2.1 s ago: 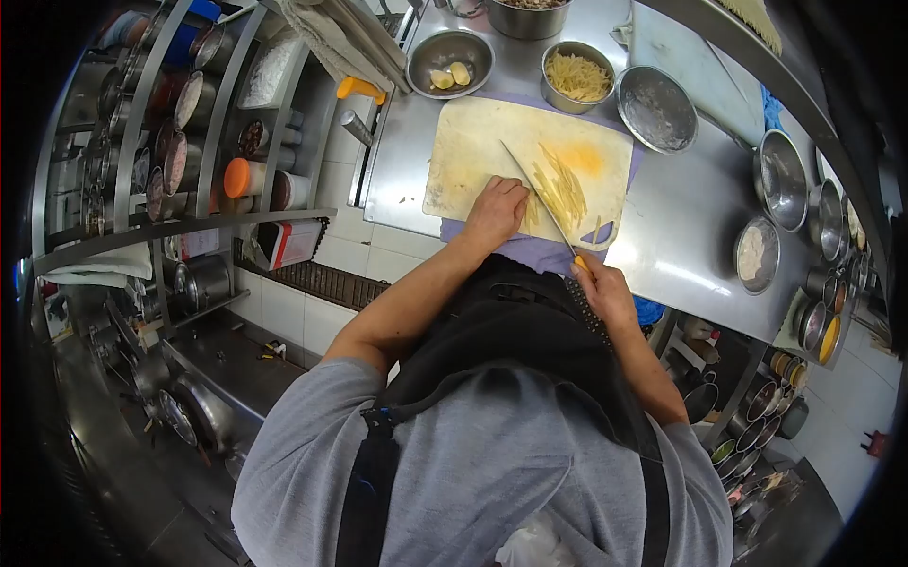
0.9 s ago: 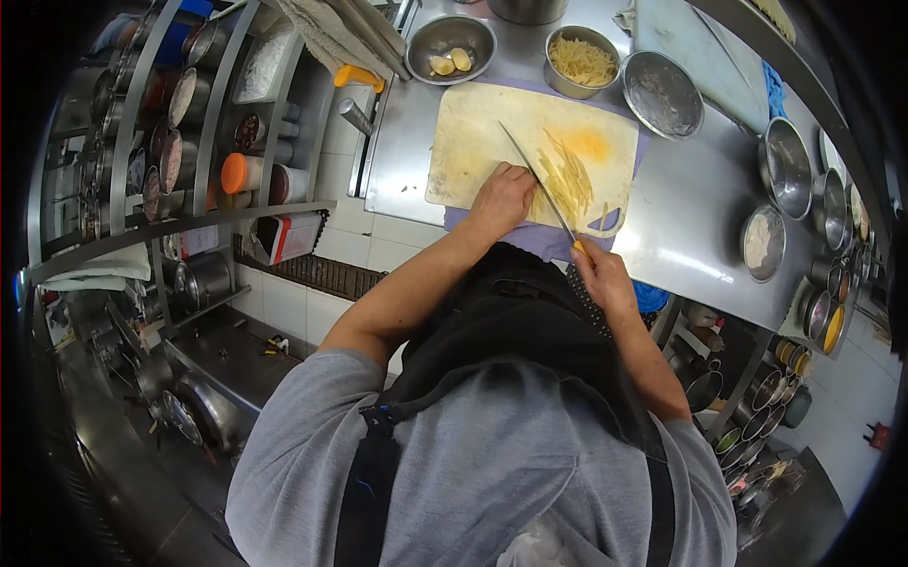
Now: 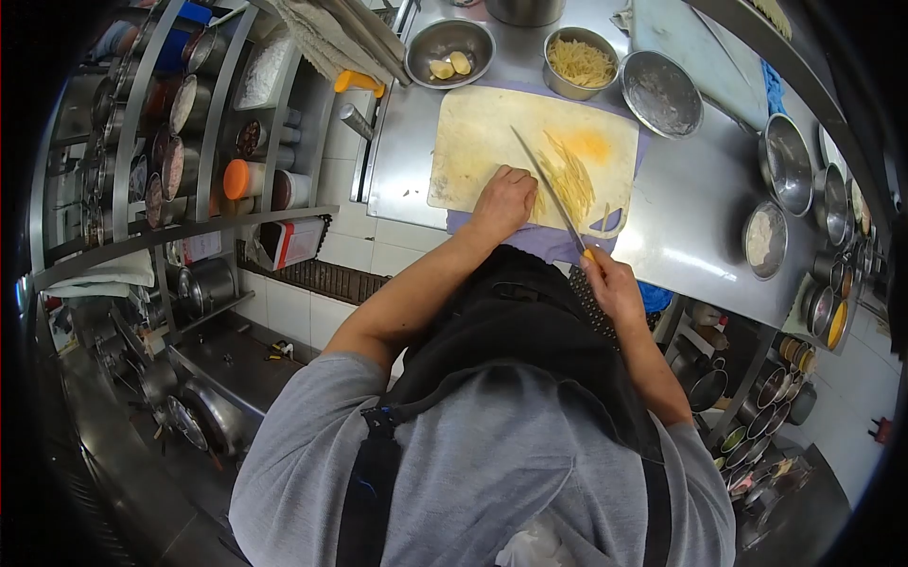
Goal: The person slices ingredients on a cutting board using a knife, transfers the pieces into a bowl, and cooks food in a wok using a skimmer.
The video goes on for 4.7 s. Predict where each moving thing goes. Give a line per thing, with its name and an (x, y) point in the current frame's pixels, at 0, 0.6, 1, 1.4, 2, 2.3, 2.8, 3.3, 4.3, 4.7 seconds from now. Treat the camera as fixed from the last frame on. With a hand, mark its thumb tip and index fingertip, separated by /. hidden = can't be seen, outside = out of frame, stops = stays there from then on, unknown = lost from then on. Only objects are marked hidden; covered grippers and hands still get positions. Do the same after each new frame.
chef's knife with orange handle: (563, 208) (550, 203) (548, 200) (544, 200) (554, 204) (543, 198) (553, 204) (549, 206) (547, 200) (544, 197)
right hand: (585, 255)/(588, 244) (570, 246)/(572, 233) (570, 245)/(572, 232) (567, 247)/(571, 231) (575, 250)/(578, 238) (568, 240)/(569, 229) (579, 248)/(581, 237) (576, 249)/(579, 237) (573, 244)/(575, 232) (569, 239)/(569, 227)

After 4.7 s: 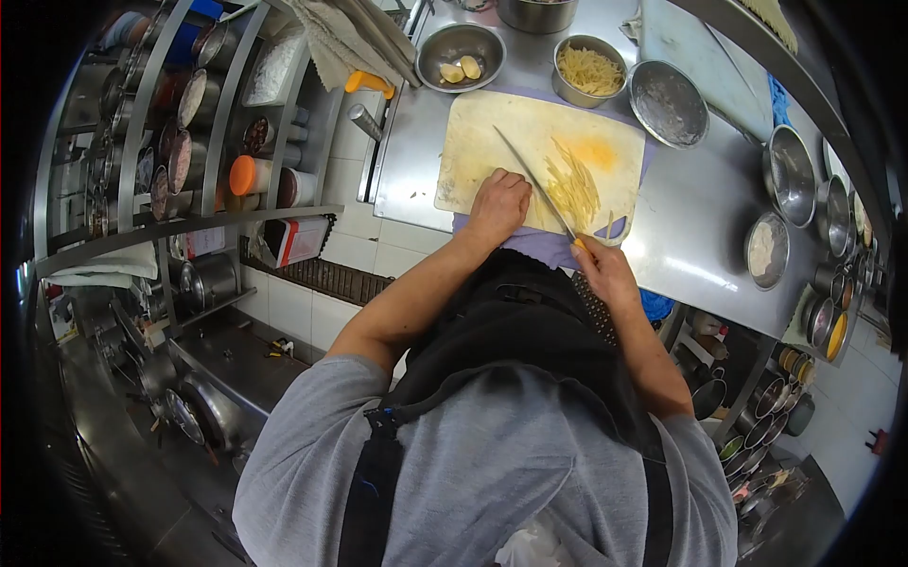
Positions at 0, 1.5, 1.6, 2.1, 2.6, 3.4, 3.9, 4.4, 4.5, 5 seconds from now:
chef's knife with orange handle: (550, 203) (571, 191) (572, 193) (660, 275) (652, 279) (613, 244) (608, 265) (577, 247) (559, 247) (603, 175)
bunch of julienned ginger strips: (572, 186) (581, 180) (581, 182) (582, 193) (570, 178) (567, 182) (562, 184) (563, 184) (551, 181) (610, 70)
left hand: (525, 189)/(526, 188) (595, 249)/(609, 220) (595, 251)/(611, 224) (573, 218)/(595, 189) (606, 220)/(614, 216) (564, 171)/(574, 160) (552, 167)/(566, 161) (572, 188)/(562, 153) (560, 179)/(552, 150) (608, 80)/(607, 57)
right hand: (574, 245)/(574, 233) (612, 254)/(622, 229) (616, 256)/(629, 235) (664, 334)/(679, 320) (640, 328)/(655, 320) (603, 306)/(618, 290) (610, 318)/(620, 303) (578, 287)/(593, 261) (566, 283)/(579, 255) (600, 220)/(618, 188)

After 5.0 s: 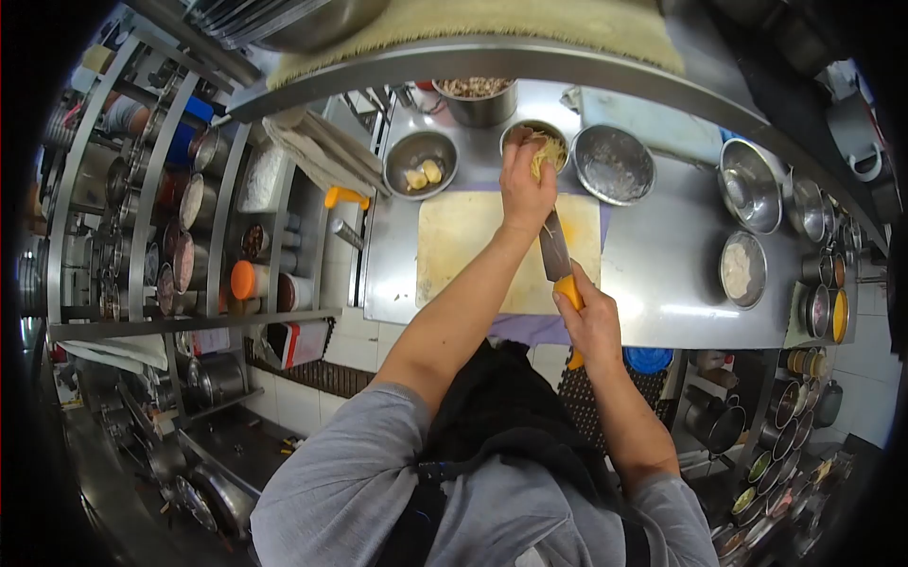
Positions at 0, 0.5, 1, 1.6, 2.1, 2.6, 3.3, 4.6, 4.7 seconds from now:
chef's knife with orange handle: (555, 252) (574, 320) (568, 322) (567, 328) (567, 328) (577, 323) (574, 308) (594, 324) (566, 322)
left hand: (545, 161)/(540, 140) (539, 118)/(534, 115) (536, 166)/(546, 145) (542, 161)/(551, 166) (563, 140)/(561, 136) (546, 240)/(544, 239) (540, 242)/(539, 240) (513, 258)/(512, 242) (526, 257)/(525, 242)
right hand: (558, 294)/(571, 261) (577, 370)/(587, 341) (569, 366)/(578, 338) (572, 374)/(582, 347) (575, 372)/(584, 346) (583, 368)/(592, 345) (585, 344)/(592, 331) (611, 352)/(606, 352) (590, 348)/(590, 345)

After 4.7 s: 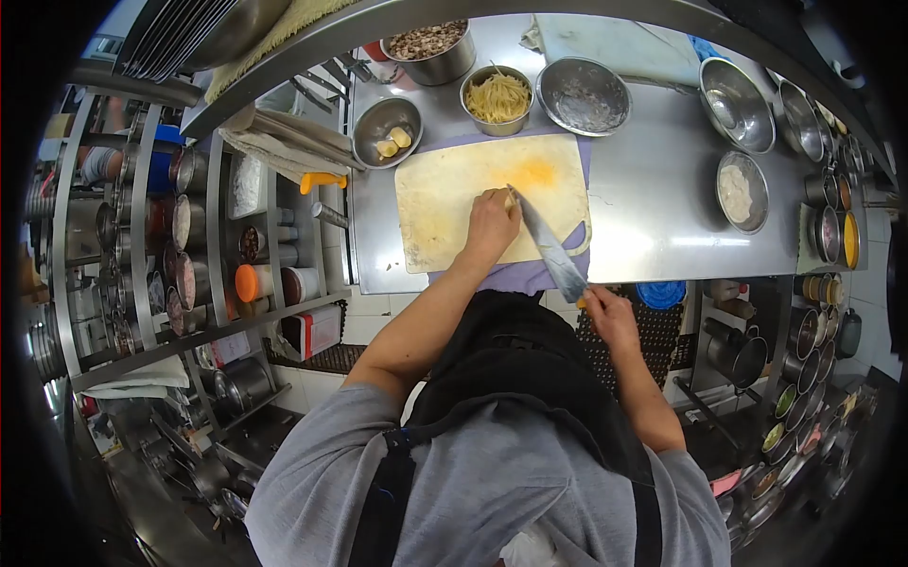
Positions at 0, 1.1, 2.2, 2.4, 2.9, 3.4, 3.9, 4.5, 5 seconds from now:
chef's knife with orange handle: (560, 265) (528, 180) (571, 240) (560, 264) (539, 260) (523, 215) (539, 233) stops
left hand: (508, 204)/(505, 190) (507, 217)/(533, 171) (489, 116)/(494, 84) (486, 67)/(500, 56) (499, 77)/(502, 72) (414, 157)/(419, 147) (492, 242)/(502, 235) (518, 296)/(528, 288) (537, 348)/(538, 340)
right hand: (589, 289)/(589, 286) (524, 235)/(534, 206) (582, 304)/(590, 276) (563, 325)/(575, 301) (548, 314)/(557, 291) (547, 258)/(549, 232) (562, 377)/(571, 371) (581, 505)/(576, 502) outside

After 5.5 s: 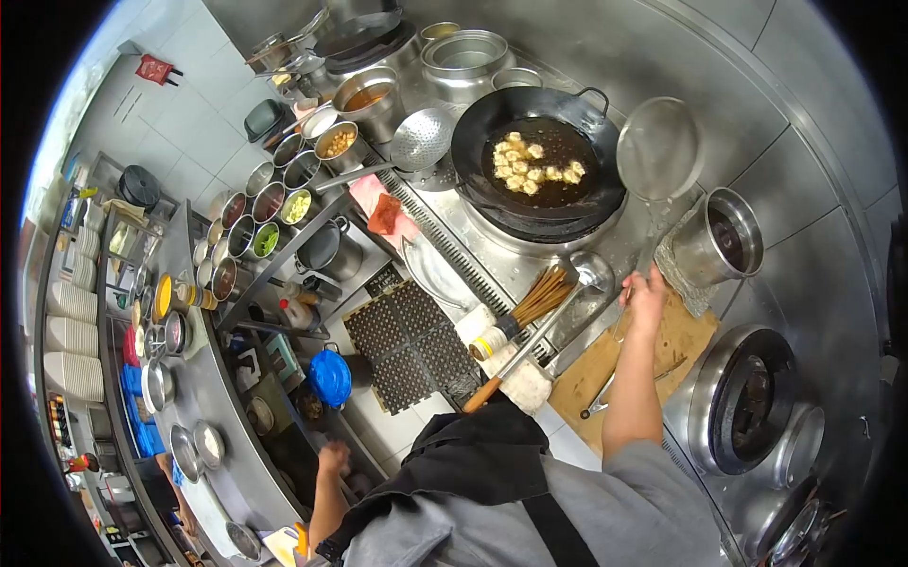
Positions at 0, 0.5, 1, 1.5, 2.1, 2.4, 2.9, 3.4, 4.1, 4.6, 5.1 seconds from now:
wire mesh skimmer: (658, 167) (542, 172) (548, 167) (547, 131) (585, 157) (549, 167) (546, 154) (532, 145) (546, 170) stops
batch of fried food pieces: (529, 163) (506, 163) (506, 167) (491, 164) (491, 164) (493, 164) (498, 163) (525, 179) stops
left hand: (345, 443)/(348, 447) (397, 477)/(396, 473) (391, 462)/(388, 455) (389, 470)/(386, 461) (383, 459)/(381, 455) (386, 466)/(384, 459) (382, 463)/(381, 458) (383, 446)/(380, 443) (391, 461)/(391, 455) (399, 475)/(399, 470) (394, 519)/(393, 514)
right hand: (638, 265)/(644, 250) (547, 241)/(548, 237) (565, 266)/(564, 249) (581, 243)/(579, 222) (590, 235)/(587, 230) (562, 245)/(562, 242) (561, 248)/(561, 233) (574, 251)/(577, 227) (468, 252)/(466, 234) unknown

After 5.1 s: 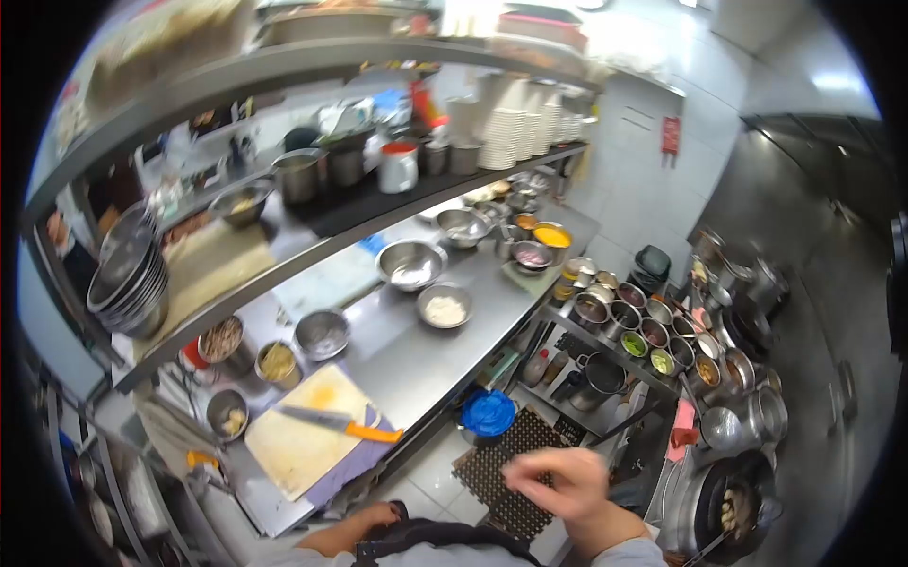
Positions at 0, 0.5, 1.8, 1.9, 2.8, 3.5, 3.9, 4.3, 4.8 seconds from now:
chef's knife with orange handle: (340, 424) (340, 424) (340, 439) (337, 446) (339, 451) (338, 454) (334, 451) (314, 441) (322, 445)
peeled ginger chunk: (236, 415) (236, 415) (297, 436) stops
left hand: (401, 517)/(401, 512) (356, 524)/(357, 517) (295, 435)/(294, 429) stops
right hand: (522, 489)/(519, 470) (392, 482)/(393, 480) (360, 451)/(369, 459) (358, 457)/(366, 465) (360, 462)/(369, 465) (360, 465)/(367, 465) (354, 461)/(361, 461) (329, 448)/(336, 449) (342, 455)/(349, 456)

